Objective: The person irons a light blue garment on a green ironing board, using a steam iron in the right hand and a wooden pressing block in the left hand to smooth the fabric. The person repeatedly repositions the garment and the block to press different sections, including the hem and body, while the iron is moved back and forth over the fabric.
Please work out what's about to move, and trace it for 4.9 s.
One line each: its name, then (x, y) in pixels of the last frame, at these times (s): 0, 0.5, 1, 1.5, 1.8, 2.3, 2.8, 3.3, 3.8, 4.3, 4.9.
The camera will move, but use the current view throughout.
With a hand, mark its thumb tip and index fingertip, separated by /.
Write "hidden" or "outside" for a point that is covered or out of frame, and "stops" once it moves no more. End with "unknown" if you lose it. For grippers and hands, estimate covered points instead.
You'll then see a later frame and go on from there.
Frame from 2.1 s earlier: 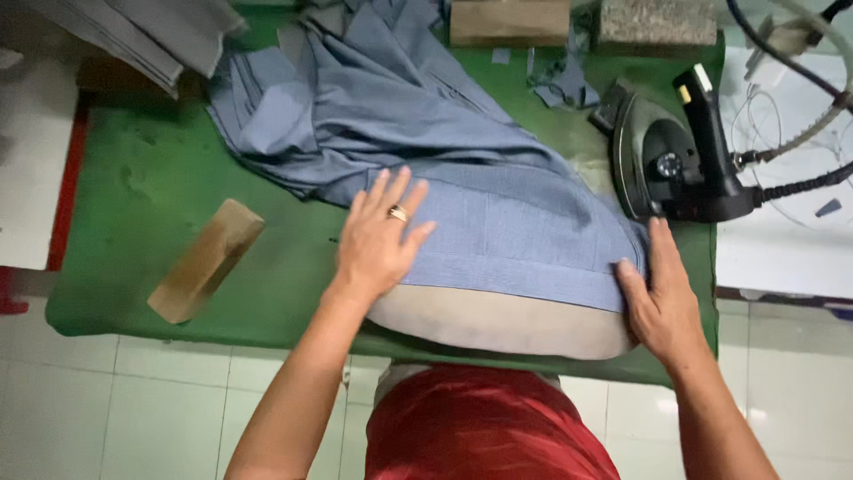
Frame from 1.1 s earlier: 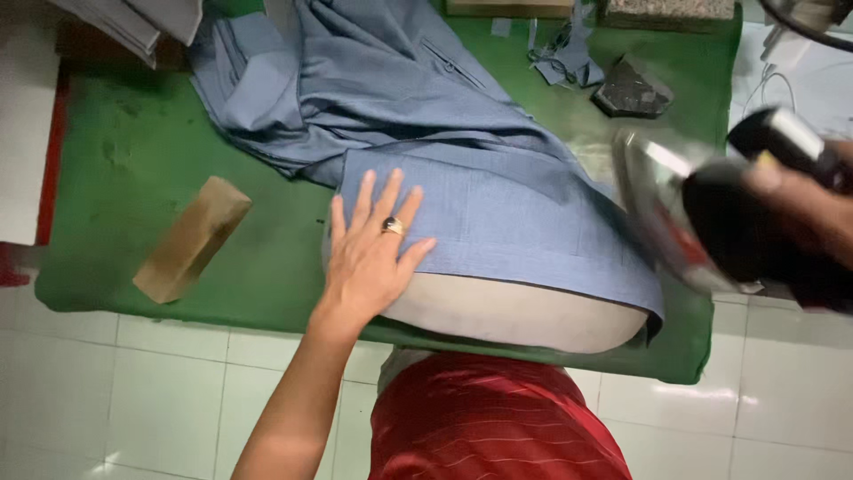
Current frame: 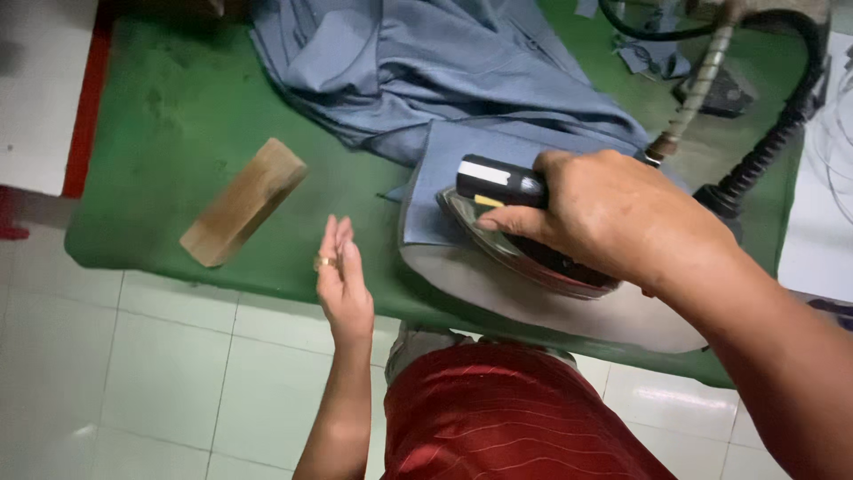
black and steel steam iron: (540, 237) (443, 231) (427, 221) (507, 221) (550, 218) (586, 219) (665, 268) (804, 301) outside (774, 287) (677, 258)
left hand: (348, 255)/(333, 226) (538, 381)/(531, 367) (664, 435)/(641, 420) (542, 362)/(535, 350) (404, 260)/(395, 239) (437, 200)/(425, 141) (474, 198)/(457, 134) (465, 198)/(455, 141) (458, 213)/(452, 158) (434, 201)/(440, 159) (419, 196)/(435, 162)
right hand: (480, 228)/(556, 218) (366, 236)/(452, 202) (344, 239)/(432, 196) (426, 217)/(506, 182) (473, 197)/(550, 184) (520, 177)/(600, 178) (611, 253)/(675, 234) (791, 260)/(816, 285) outside (745, 267)/(799, 293) (616, 229)/(687, 246)

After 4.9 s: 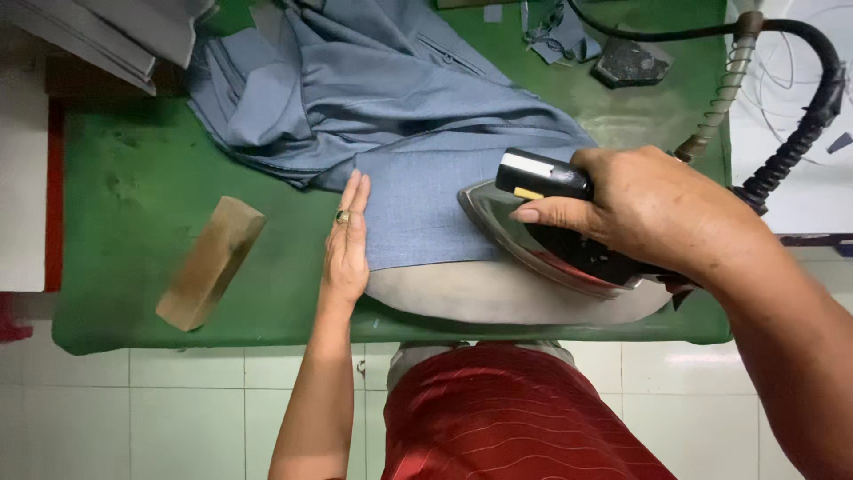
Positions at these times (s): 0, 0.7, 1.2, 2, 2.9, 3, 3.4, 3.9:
black and steel steam iron: (576, 233) (489, 240) (426, 243) (416, 229) (677, 254) (695, 254) (759, 263) outside
wooden pressing block: (211, 264) (211, 264) (211, 264) (244, 222) (453, 226) (478, 225) (532, 225) (605, 228)
left hand: (354, 223)/(367, 186) (333, 230)/(335, 191) (271, 251)/(232, 228) (229, 208)/(224, 184) (471, 274)/(504, 223) (497, 275)/(530, 224) (550, 279)/(591, 227) (626, 286)/(675, 236)
right hand: (518, 218)/(592, 219) (417, 228)/(504, 221) (350, 234)/(429, 216) (320, 238)/(389, 215) (624, 198)/(669, 217) (643, 196)/(687, 217) (730, 205)/(760, 233) (818, 225)/(843, 267)

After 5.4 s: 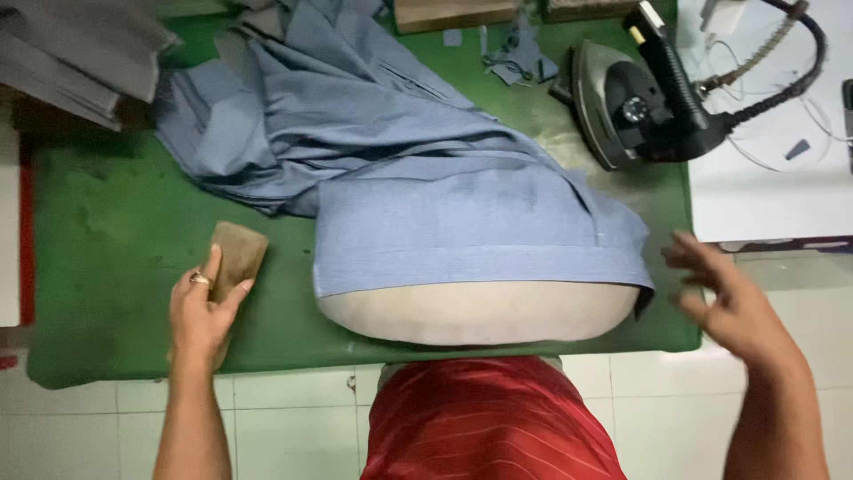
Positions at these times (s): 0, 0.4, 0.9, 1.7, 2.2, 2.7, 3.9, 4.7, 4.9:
black and steel steam iron: (637, 104) (637, 104) (637, 104) (637, 104) (637, 104) (637, 104) (554, 263) (357, 245) (352, 244)
light blue trousers: (400, 160) (399, 160) (402, 189) (407, 181) (426, 174) (389, 174) stops
left hand: (251, 292)/(221, 249) (295, 235)/(301, 227) (299, 291)/(291, 280) (385, 258)/(356, 202) (449, 248)/(423, 190) (427, 262)/(405, 196) (416, 286)/(394, 213) (624, 366)/(630, 319) (650, 389)/(645, 318)
right hand: (681, 297)/(677, 240) (659, 297)/(657, 250) (671, 358)/(674, 301) (642, 229)/(632, 254) (664, 243)/(665, 245) (548, 312)/(597, 237) (540, 290)/(583, 262) (263, 271)/(330, 230) (254, 277)/(328, 230)

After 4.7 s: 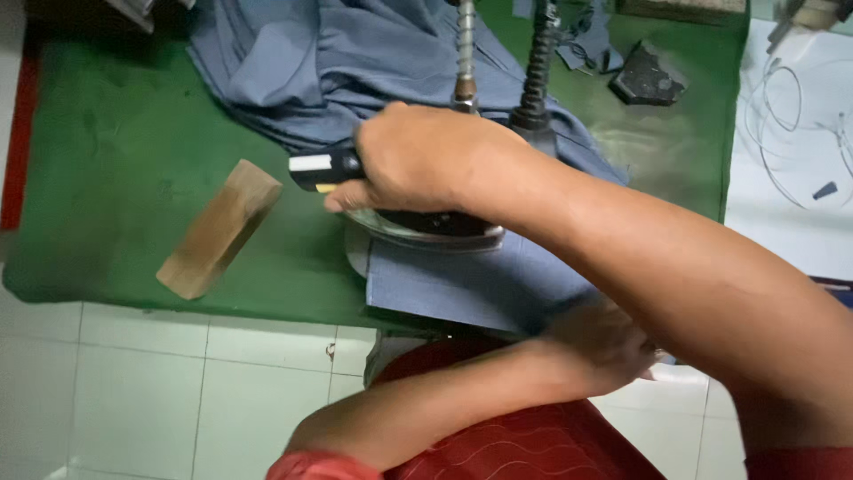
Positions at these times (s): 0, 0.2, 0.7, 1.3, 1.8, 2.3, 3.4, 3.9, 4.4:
black and steel steam iron: (420, 207) (415, 205) (568, 244) (653, 267) (626, 278) (495, 232) (423, 202) (512, 245) (573, 266)
left hand: (659, 374)/(672, 330) (671, 401)/(678, 332) (517, 350)/(516, 312) (429, 246)/(409, 178) (426, 242)/(402, 180) (370, 280)/(384, 285) (468, 353)/(465, 320) (414, 307)/(384, 248) (408, 242)/(388, 185)
right hand: (329, 214)/(400, 184) (318, 218)/(398, 185) (492, 246)/(555, 220) (618, 232)/(669, 242) (611, 312)/(654, 289) (416, 238)/(487, 216) (320, 203)/(390, 178) (431, 232)/(490, 208) (512, 246)/(578, 235)

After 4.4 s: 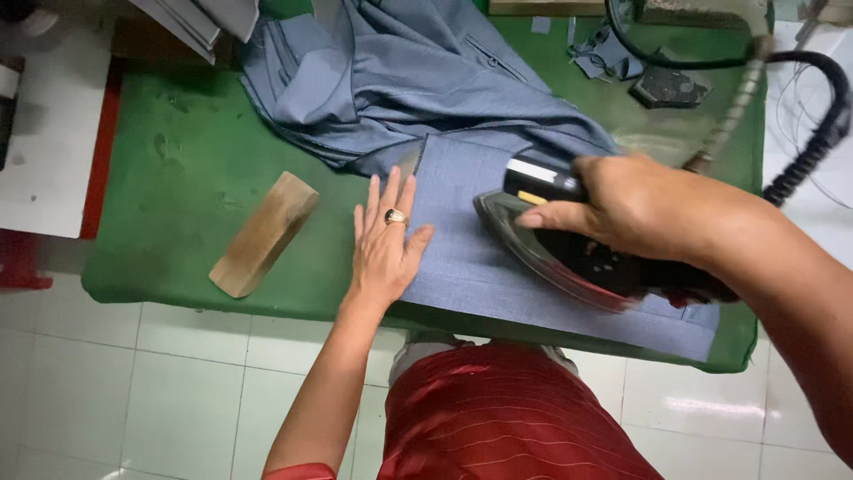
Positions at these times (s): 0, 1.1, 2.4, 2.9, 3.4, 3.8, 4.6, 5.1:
black and steel steam iron: (584, 247) (630, 259) (603, 236) (499, 193) (615, 237) (723, 275) (711, 321) (691, 276)
wooden pressing block: (264, 235) (274, 212) (383, 241) (365, 280) (418, 255) (517, 248) (518, 212) (462, 225)
left hand: (430, 234)/(412, 184) (299, 208)/(267, 169) (418, 261)/(419, 210) (390, 304)/(386, 257) (444, 298)/(471, 255) (534, 300)/(591, 279) (531, 266)/(577, 231) (480, 267)/(510, 226)
right hand: (523, 227)/(589, 219) (593, 239)/(648, 239) (545, 231)/(603, 217) (417, 184)/(467, 175) (551, 215)/(612, 212) (702, 237)/(739, 243) (697, 347)/(737, 331) (661, 260)/(703, 256)

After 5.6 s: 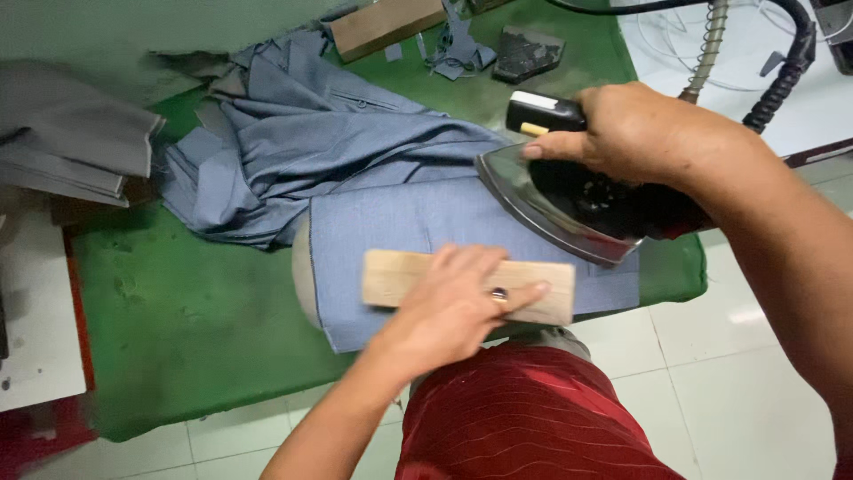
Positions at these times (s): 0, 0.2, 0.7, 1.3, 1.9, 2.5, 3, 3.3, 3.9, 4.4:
black and steel steam iron: (584, 193) (626, 182) (628, 107) (562, 73) stops
wooden pressing block: (468, 285) (491, 262) (513, 190) (383, 246) (382, 246) (236, 298) (232, 332) (232, 332) hidden hidden
light blue trousers: (373, 180) (373, 180) (373, 180) (373, 180) (373, 180) (373, 180) (384, 185) (365, 178) (203, 237) (364, 255)
left hand: (496, 323)/(539, 294) (528, 299)/(570, 262) (553, 227)/(583, 165) (437, 269)/(444, 223) (443, 272)/(449, 219) (272, 295)/(242, 259) (320, 225)/(318, 220) (234, 239)/(238, 247) outside (434, 422)/(431, 408)
right hand: (525, 161)/(574, 152) (579, 149)/(634, 154) (589, 82)/(625, 89) (538, 36)/outside (672, 262)/(645, 222) (672, 309)/(664, 256) (703, 275)/(702, 268) (710, 32)/outside unknown

